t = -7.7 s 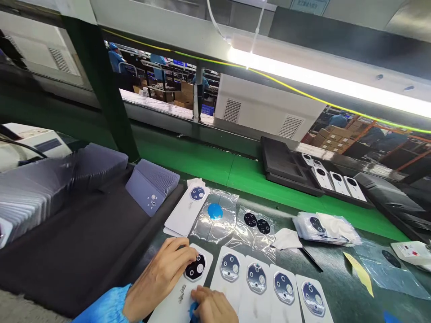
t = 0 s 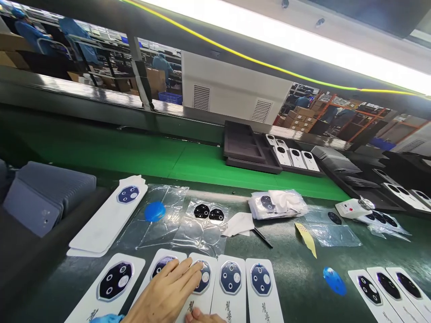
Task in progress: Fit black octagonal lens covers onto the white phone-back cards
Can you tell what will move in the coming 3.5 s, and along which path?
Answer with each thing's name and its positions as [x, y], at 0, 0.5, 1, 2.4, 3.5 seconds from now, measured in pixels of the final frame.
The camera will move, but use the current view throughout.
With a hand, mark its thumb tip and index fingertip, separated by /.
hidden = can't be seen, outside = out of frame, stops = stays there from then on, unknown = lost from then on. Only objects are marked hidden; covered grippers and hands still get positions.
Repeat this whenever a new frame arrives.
left hand: [180, 282]/[203, 278] [193, 262]/[203, 270] [198, 254]/[206, 265] [181, 278]/[196, 272] [192, 269]/[207, 271]

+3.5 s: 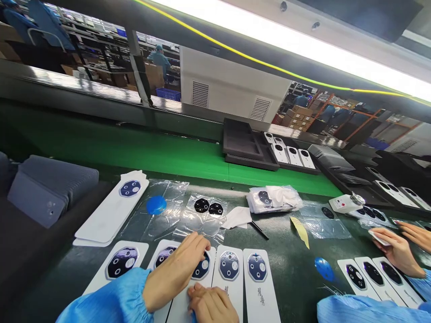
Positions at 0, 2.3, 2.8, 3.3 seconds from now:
right hand: [200, 290]/[188, 302] [372, 227]/[363, 225] [362, 224]/[353, 224] [371, 231]/[365, 229]

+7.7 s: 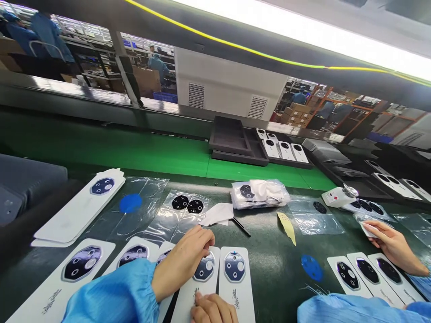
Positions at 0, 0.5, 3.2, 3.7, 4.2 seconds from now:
left hand: [201, 246]/[211, 251] [198, 245]/[209, 256] [232, 249]/[238, 256] [232, 246]/[240, 256] [229, 261]/[239, 271]

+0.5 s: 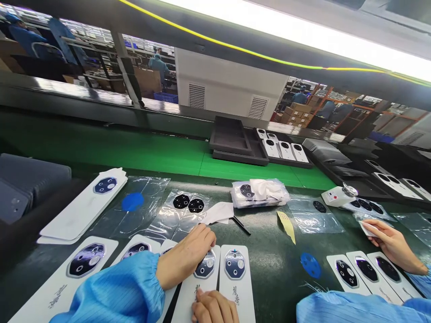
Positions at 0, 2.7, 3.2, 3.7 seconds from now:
left hand: [198, 243]/[209, 254] [231, 247]/[238, 254] [232, 244]/[240, 254] [229, 259]/[239, 269]

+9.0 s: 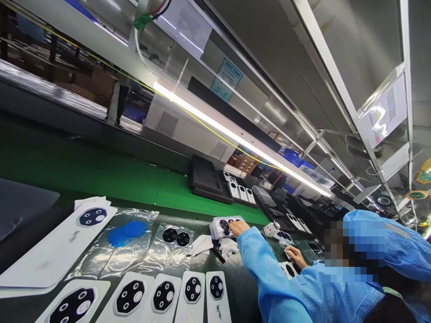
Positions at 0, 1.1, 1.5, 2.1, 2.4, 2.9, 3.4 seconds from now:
clear strip of black lens covers: [229, 223] [246, 215] [252, 211] [174, 246] [136, 300] [133, 300] [88, 317]

